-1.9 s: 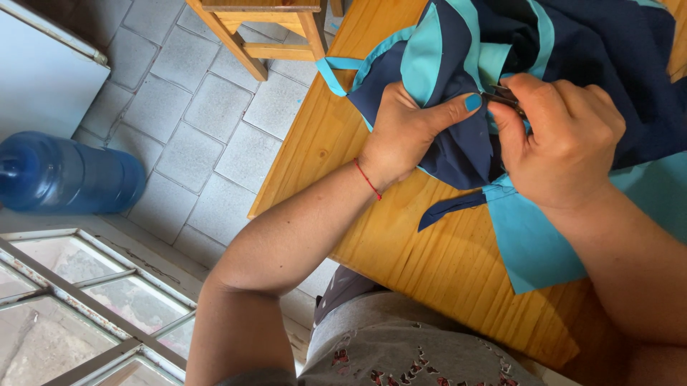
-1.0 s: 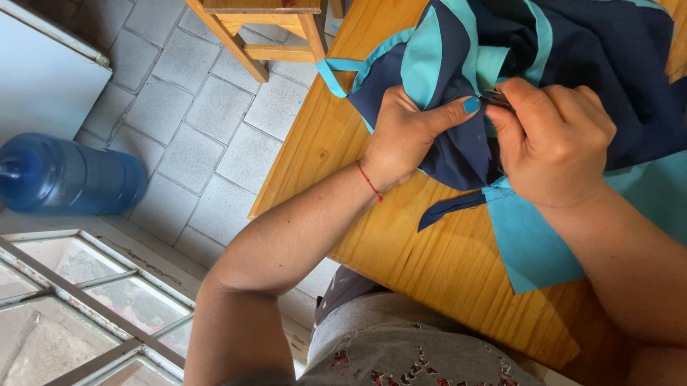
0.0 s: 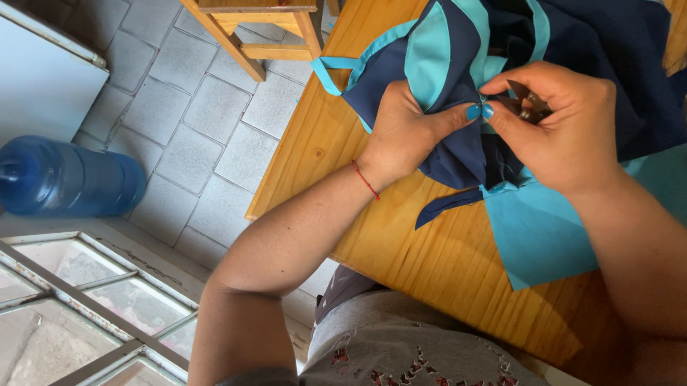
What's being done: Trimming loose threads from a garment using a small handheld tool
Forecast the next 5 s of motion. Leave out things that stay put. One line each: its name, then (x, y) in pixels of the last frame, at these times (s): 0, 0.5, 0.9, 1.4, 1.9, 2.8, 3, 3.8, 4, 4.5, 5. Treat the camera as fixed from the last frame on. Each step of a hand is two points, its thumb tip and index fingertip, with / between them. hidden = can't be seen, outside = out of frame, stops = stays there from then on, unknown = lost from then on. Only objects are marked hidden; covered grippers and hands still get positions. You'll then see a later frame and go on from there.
navy and turquoise garment: (513, 60) (515, 56) (514, 60) (514, 60) (513, 58) (506, 44) (507, 61) stops
small dark thread snips: (526, 103) (518, 106) (507, 117) (505, 115) (509, 111) (527, 84) (507, 98) (500, 97) (498, 95) (488, 96) (484, 97)
left hand: (483, 109)/(477, 97) (483, 113)/(475, 105) (480, 111)/(460, 118) (472, 111)/(454, 119) (476, 106)/(459, 107) (468, 92)/(464, 74) (468, 95)/(463, 86) (471, 99)/(467, 93) (470, 97)/(464, 98) (470, 99)/(469, 90) (470, 99)/(470, 91)
right hand: (485, 102)/(484, 91) (487, 107)/(486, 98) (498, 118)/(491, 109) (498, 116)/(494, 107) (497, 112)/(488, 99) (504, 87)/(516, 57) (489, 93)/(508, 87) (484, 94)/(511, 86) (483, 96)/(509, 85) (480, 105)/(499, 75) (483, 102)/(498, 88)

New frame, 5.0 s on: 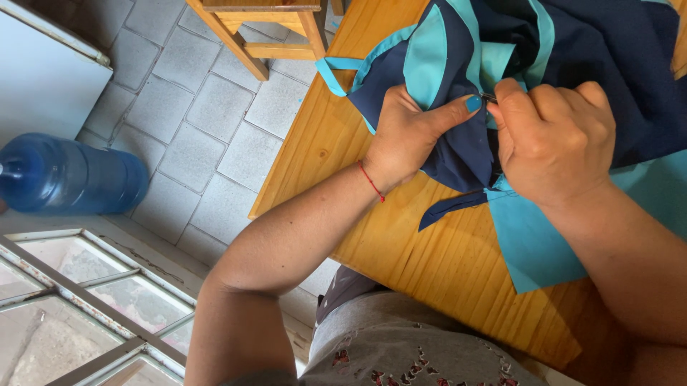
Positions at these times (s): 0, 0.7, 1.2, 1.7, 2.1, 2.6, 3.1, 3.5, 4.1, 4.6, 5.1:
small dark thread snips: (491, 99) (535, 94) (530, 105) (534, 100) (533, 93) (504, 95) (501, 94) (501, 94) (498, 94) (490, 96) (517, 88)
left hand: (476, 101)/(476, 92) (475, 99)/(470, 96) (485, 108)/(473, 108) (484, 104)/(480, 95) (483, 106)/(486, 90) (474, 92)/(468, 88) (475, 95)/(470, 89) (477, 97)/(473, 86) (477, 98)/(472, 96) (478, 100)/(474, 94) (476, 97)/(477, 83)
right hand: (489, 104)/(505, 90) (505, 97)/(518, 83) (496, 110)/(503, 113) (500, 108)/(501, 105) (490, 100)/(506, 105) (495, 94)/(513, 84) (493, 93)/(512, 82) (493, 94)/(512, 82) (492, 104)/(508, 87) (492, 94)/(503, 85) (504, 93)/(516, 83)

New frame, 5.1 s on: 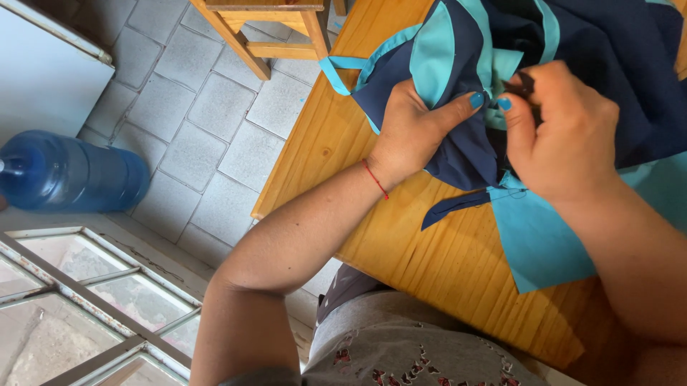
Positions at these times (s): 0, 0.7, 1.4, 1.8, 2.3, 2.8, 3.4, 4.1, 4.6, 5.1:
small dark thread snips: (522, 88) (529, 103) (529, 104) (525, 108) (523, 108) (539, 92) (505, 96) stops
left hand: (481, 96)/(482, 83) (486, 106)/(477, 109) (483, 104)/(466, 110) (476, 106)/(450, 120) (480, 104)/(466, 111) (489, 103)/(491, 91) (481, 94)/(474, 89) stops
right hand: (509, 93)/(521, 83) (502, 108)/(507, 109) (483, 111)/(501, 109) (499, 113)/(510, 114) (494, 109)/(499, 107) (493, 99)/(519, 99) (494, 97)/(523, 96) (494, 96)/(526, 98) (494, 101)/(521, 96) (492, 102)/(519, 106)

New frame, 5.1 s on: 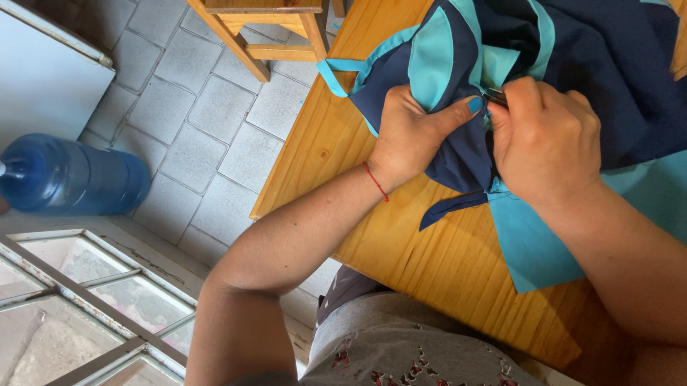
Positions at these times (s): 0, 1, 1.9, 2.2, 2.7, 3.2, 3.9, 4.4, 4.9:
navy and turquoise garment: (517, 64) (518, 62) (518, 61) (518, 59) (517, 58) (504, 59) (514, 60) stops
small dark thread snips: (496, 96) (528, 104) (524, 107) (541, 93) (541, 91) (517, 87) (499, 95) (498, 94) (491, 96)
left hand: (479, 101)/(473, 94) (479, 103)/(470, 108) (475, 105)/(453, 117) (477, 106)/(461, 116) (483, 102)/(480, 100) (475, 90)/(468, 86) (477, 93)/(473, 85) (479, 95)/(473, 91) (481, 99)/(476, 92)
right hand: (488, 103)/(515, 107) (489, 105)/(487, 85) (485, 106)/(496, 106) (499, 104)/(507, 100) (504, 98)/(511, 104) (507, 103)/(517, 49) (491, 95)/(506, 76) (489, 98)/(504, 76) (493, 100)/(496, 78)

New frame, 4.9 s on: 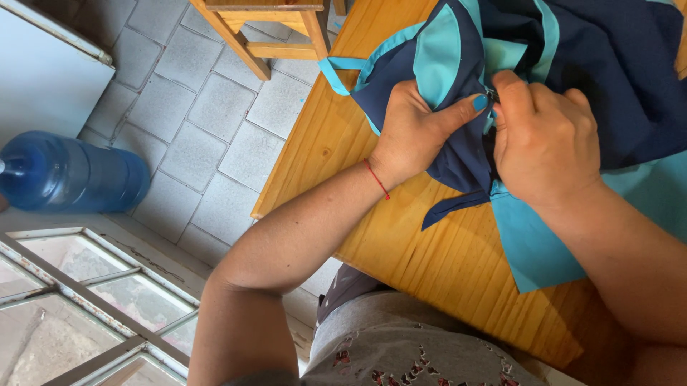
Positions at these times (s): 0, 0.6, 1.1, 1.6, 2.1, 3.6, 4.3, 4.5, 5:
small dark thread snips: (494, 95) (539, 102) (533, 106) (534, 106) (524, 114) (532, 81) (501, 94) stops
left hand: (485, 97)/(479, 91) (478, 94)/(469, 82) (479, 107)/(454, 120) (480, 102)/(453, 116) (480, 104)/(462, 114) (481, 91)/(477, 85) (479, 90)/(473, 87) (479, 90)/(472, 89) (480, 91)/(477, 84)
right hand: (496, 99)/(500, 77) (506, 98)/(509, 78) (489, 108)/(495, 87) (489, 105)/(505, 109) (498, 100)/(498, 104) (515, 87)/(543, 37) (494, 97)/(507, 70) (493, 97)/(509, 68) (488, 104)/(504, 63)

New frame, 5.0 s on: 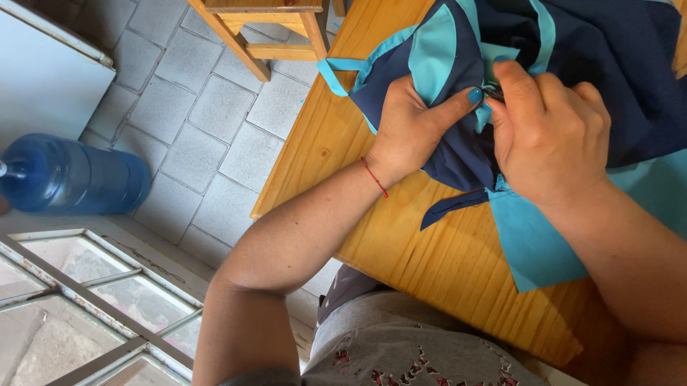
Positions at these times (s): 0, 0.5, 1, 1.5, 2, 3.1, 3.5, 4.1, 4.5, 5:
small dark thread snips: (495, 93) (520, 84) (540, 98) (534, 104) (519, 86) (500, 90) (498, 90) (537, 96) (528, 99) (541, 93)
left hand: (477, 91)/(475, 84) (478, 93)/(473, 88) (486, 99)/(470, 109) (484, 98)/(471, 106) (477, 90)/(469, 89) (478, 92)/(474, 86) (478, 92)/(475, 83) (479, 95)/(472, 86) (482, 100)/(470, 108) (476, 97)/(466, 102)
right hand: (486, 104)/(501, 63) (508, 90)/(514, 56) (512, 94)/(505, 97) (505, 97)/(500, 96) (498, 100)/(526, 45) (495, 97)/(504, 69) (491, 99)/(501, 67) (519, 102)/(508, 65) (486, 103)/(485, 86) (496, 99)/(512, 102)

